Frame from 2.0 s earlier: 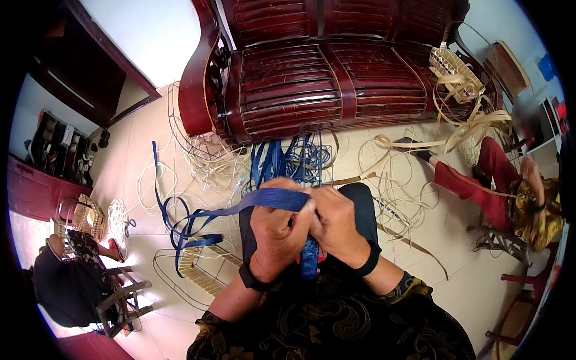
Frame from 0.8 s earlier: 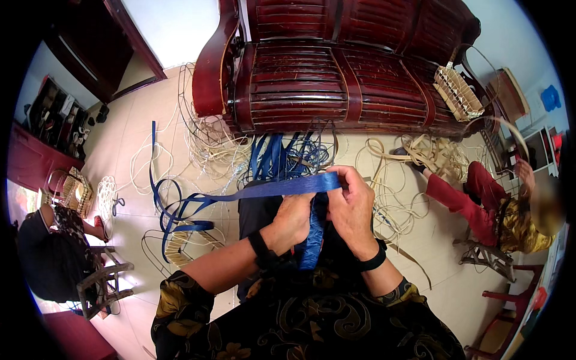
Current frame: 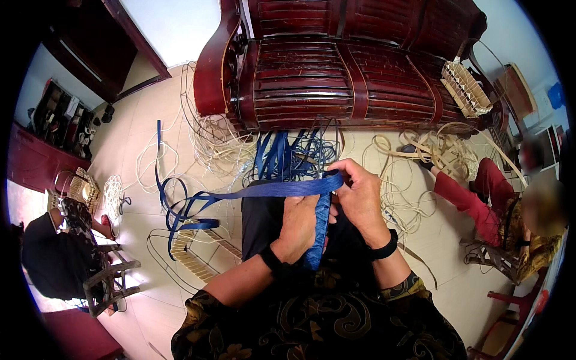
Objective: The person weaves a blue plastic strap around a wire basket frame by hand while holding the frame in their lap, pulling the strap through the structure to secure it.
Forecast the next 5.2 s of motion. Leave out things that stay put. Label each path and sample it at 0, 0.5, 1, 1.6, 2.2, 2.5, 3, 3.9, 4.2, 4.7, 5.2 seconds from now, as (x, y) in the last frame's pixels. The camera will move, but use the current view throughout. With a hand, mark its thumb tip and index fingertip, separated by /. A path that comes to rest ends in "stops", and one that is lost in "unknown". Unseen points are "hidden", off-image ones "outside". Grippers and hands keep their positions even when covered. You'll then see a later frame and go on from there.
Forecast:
long blue plastic strap: (288, 189) (288, 185) (291, 175) (305, 190) (310, 200) (318, 207) (327, 214) (353, 207) (325, 206) (339, 197) (308, 202)
wire basket frame with blue-wrapped handle: (322, 202) (321, 200) (321, 198) (321, 217) (316, 230) (314, 222) (307, 220) (318, 216) stops
left hand: (319, 185)/(330, 189) (314, 181)/(326, 186) (316, 186)/(318, 189) (325, 209)/(326, 202) (313, 220)/(314, 211) (311, 219)/(316, 210) (305, 213)/(311, 212) (314, 212)/(312, 196) (311, 212)/(308, 192) (303, 207)/(299, 192) (308, 209)/(301, 189)
right hand: (335, 185)/(331, 168) (326, 183)/(338, 151) (332, 180)/(324, 158) (345, 198)/(332, 189) (341, 209)/(336, 211) (367, 203)/(358, 207) (362, 234)/(361, 235) (417, 221)/(415, 220) (354, 204)/(351, 195) (447, 223)/(449, 224) (330, 209)/(332, 200)

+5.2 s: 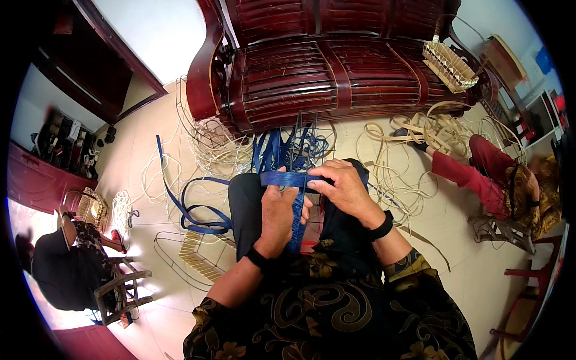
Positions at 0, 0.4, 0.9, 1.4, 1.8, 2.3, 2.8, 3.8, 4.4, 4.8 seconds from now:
long blue plastic strap: (292, 179) (343, 183) (291, 177) (356, 183) (300, 178) (357, 184) (291, 177) (296, 176) (349, 187) (300, 177)
left hand: (294, 186)/(288, 171) (292, 186)/(282, 170) (293, 185)/(297, 179) (300, 186)/(295, 173) (294, 185)/(294, 176) (299, 186)/(304, 185) (296, 185)/(302, 183) (294, 185)/(296, 176) (300, 185)/(301, 179) (296, 184)/(299, 180)
right hand: (314, 183)/(316, 176) (475, 197)/(478, 199) (312, 187)/(313, 179) (493, 201)/(494, 203) (337, 172)/(334, 163) (480, 204)/(483, 205) (318, 182)/(320, 175) (319, 185)/(321, 180) (486, 187)/(492, 183) (325, 185)/(326, 181)

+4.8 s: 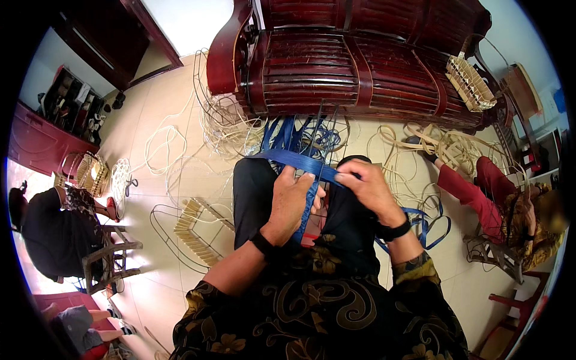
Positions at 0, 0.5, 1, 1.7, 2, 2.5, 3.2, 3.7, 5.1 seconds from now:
long blue plastic strap: (315, 167) (375, 173) (347, 175) (365, 176) (369, 181) (371, 186) (378, 191) (383, 213) (381, 206)
wire basket frame with blue-wrapped handle: (316, 184) (320, 190) (311, 192) (323, 180) (325, 180) (318, 191) (318, 177) (356, 176) (333, 192)
left hand: (311, 175)/(314, 171) (330, 167)/(336, 173) (327, 170)/(328, 168) (312, 171)/(325, 181) (312, 173)/(327, 185) (307, 178)/(316, 192) (308, 169)/(311, 180) (329, 188)/(326, 192) (331, 202)/(337, 200)
right hand: (339, 179)/(340, 176) (489, 215)/(496, 212) (346, 176)/(330, 178) (356, 171)/(346, 176) (358, 175)/(349, 183) (349, 177)/(332, 189) (348, 175)/(329, 192) (330, 160)/(313, 181) (362, 202)/(354, 203)

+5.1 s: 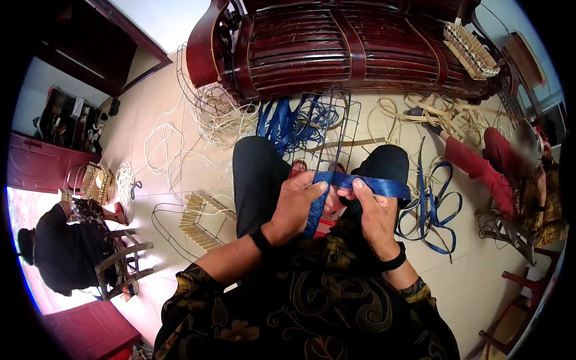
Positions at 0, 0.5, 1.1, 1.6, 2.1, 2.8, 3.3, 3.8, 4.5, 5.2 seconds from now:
long blue plastic strap: (378, 186) (369, 193) (375, 193) (370, 198) (367, 197) (349, 166) (346, 155) (343, 165) (341, 150) (344, 158)
wire basket frame with blue-wrapped handle: (326, 173) (309, 184) (315, 186) (318, 173) (318, 174) (311, 161) (311, 153) stops
left hand: (324, 184)/(331, 182) (310, 194)/(317, 186) (316, 190)/(320, 187) (318, 193)/(324, 189) (304, 186)/(313, 171) (315, 169)/(318, 164) (315, 170)/(318, 162) (311, 168)/(316, 152) (312, 163)/(319, 151) (311, 168)/(320, 153)
right hand: (356, 183)/(349, 184) (340, 189)/(332, 195) (338, 189)/(332, 191) (341, 196)/(335, 196) (341, 193)/(336, 192) (324, 166)/(319, 168) (322, 156)/(318, 164) (312, 163)/(317, 165) (323, 157)/(321, 155) (314, 161)/(319, 161)

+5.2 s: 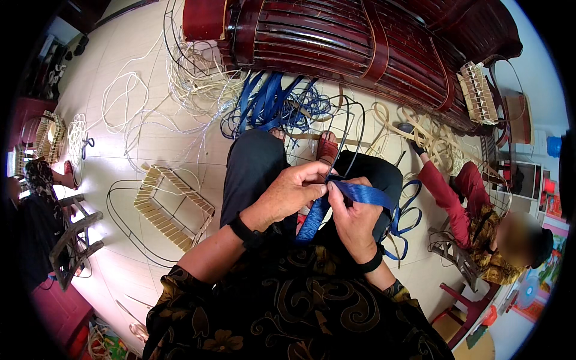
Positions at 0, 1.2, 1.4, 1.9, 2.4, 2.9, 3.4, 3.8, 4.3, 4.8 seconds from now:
long blue plastic strap: (367, 195) (359, 182) (364, 191) (366, 183) (358, 176) (306, 137) (370, 208) (389, 248) (376, 244) (356, 224)
wire basket frame with blue-wrapped handle: (331, 175) (329, 172) (332, 174) (330, 171) (330, 177) (330, 177) (330, 177) (346, 227) (336, 220) (319, 200)
left hand: (322, 190)/(335, 174) (321, 189)/(328, 171) (320, 185)/(323, 175) (315, 182)/(323, 177) (301, 160)/(314, 149) (303, 150)/(309, 130) (288, 178)/(298, 169) (326, 223)/(324, 217) (304, 208)/(312, 204) (289, 200)/(293, 192)
right hand: (332, 187)/(337, 188) (330, 183)/(333, 187) (330, 189)/(333, 190) (337, 181)/(334, 184) (347, 204)/(344, 193) (321, 145)/(324, 135) (311, 187)/(315, 179) (330, 229)/(335, 221) (325, 227)/(331, 220) (294, 219)/(300, 213)

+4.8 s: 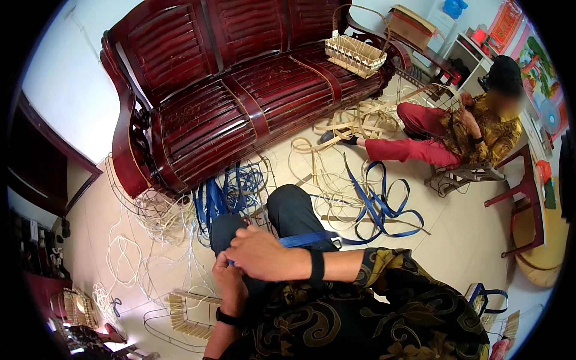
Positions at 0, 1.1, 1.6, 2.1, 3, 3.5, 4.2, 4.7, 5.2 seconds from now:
long blue plastic strap: (297, 240) (276, 244) (144, 283) (152, 277) (146, 282) (139, 280) (156, 269) (147, 249) (153, 241)
left hand: (239, 256)/(237, 250) (208, 262)/(212, 237) (119, 302)/(114, 251) (74, 294)/(77, 285) (52, 302)/(48, 284) (196, 246)/(192, 232) (194, 256)/(190, 235) unknown
right hand: (240, 264)/(240, 258) (170, 281)/(172, 268) (191, 292)/(191, 278) (205, 271)/(202, 256) (221, 266)/(224, 255) (112, 280)/(112, 264) (96, 278)/(111, 268) (203, 252)/(216, 242) (175, 245)/(175, 231)

